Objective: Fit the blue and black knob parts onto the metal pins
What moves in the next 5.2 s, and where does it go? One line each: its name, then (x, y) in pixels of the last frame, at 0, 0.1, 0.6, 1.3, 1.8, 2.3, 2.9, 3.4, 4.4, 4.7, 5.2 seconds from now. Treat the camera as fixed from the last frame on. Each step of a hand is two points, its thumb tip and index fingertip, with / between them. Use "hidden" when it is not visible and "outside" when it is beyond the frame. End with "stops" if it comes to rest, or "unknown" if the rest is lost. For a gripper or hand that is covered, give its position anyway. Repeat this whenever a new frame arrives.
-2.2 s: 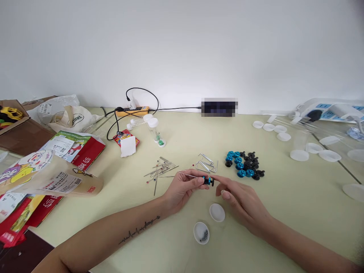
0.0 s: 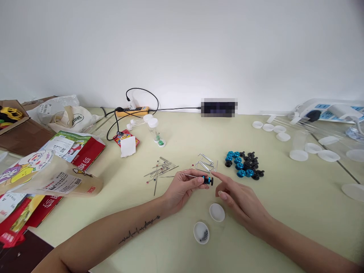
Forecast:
blue and black knob on metal pin: (207, 180) (207, 180) (207, 180) (211, 190) (212, 190) (212, 190) (214, 192) (212, 188) (210, 189) (200, 187) (178, 164)
clear plastic tube: (299, 146) (299, 146) (299, 146) (299, 146) (299, 146) (299, 146) (299, 146) (299, 146) (299, 146) (269, 140) (220, 130)
left hand: (203, 180)/(207, 176) (203, 180)/(207, 176) (203, 180)/(206, 175) (209, 191)/(212, 186) (210, 193)/(213, 186) (209, 192)/(211, 187) (211, 197)/(210, 189) (210, 192)/(211, 187) (209, 195)/(210, 188) (199, 179)/(206, 184) (180, 161)/(184, 161)
right hand: (222, 190)/(211, 172) (223, 191)/(211, 172) (221, 191)/(211, 175) (216, 195)/(212, 197) (219, 192)/(220, 203) (217, 195)/(213, 195) (221, 195)/(217, 199) (225, 187)/(219, 183) (238, 168)/(239, 173) (289, 134)/(310, 140) (217, 136)/(218, 128)

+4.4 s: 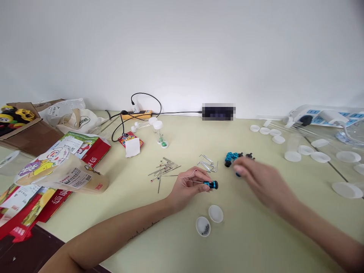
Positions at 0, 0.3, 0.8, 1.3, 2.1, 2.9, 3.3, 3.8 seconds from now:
blue and black knob on metal pin: (211, 184) (202, 182) (182, 162) (179, 156) (187, 133) (179, 146) (182, 157) (181, 151)
clear plastic tube: (293, 147) (265, 141) (219, 131) (183, 147) (183, 147) (180, 152) (178, 154) (181, 144)
left hand: (210, 189)/(211, 183) (201, 175)/(207, 180) (184, 159)/(187, 159) (179, 153)/(186, 148) (193, 143)/(187, 133) (197, 148)/(196, 136) (198, 148)/(197, 139) (188, 139)/(184, 132)
right hand: (236, 166)/(237, 171) (282, 136)/(302, 142) (217, 137)/(217, 130) (201, 137)/(193, 134) (205, 122)/(194, 123) (203, 139)/(195, 147) (199, 143)/(203, 157) (210, 150)/(214, 157)

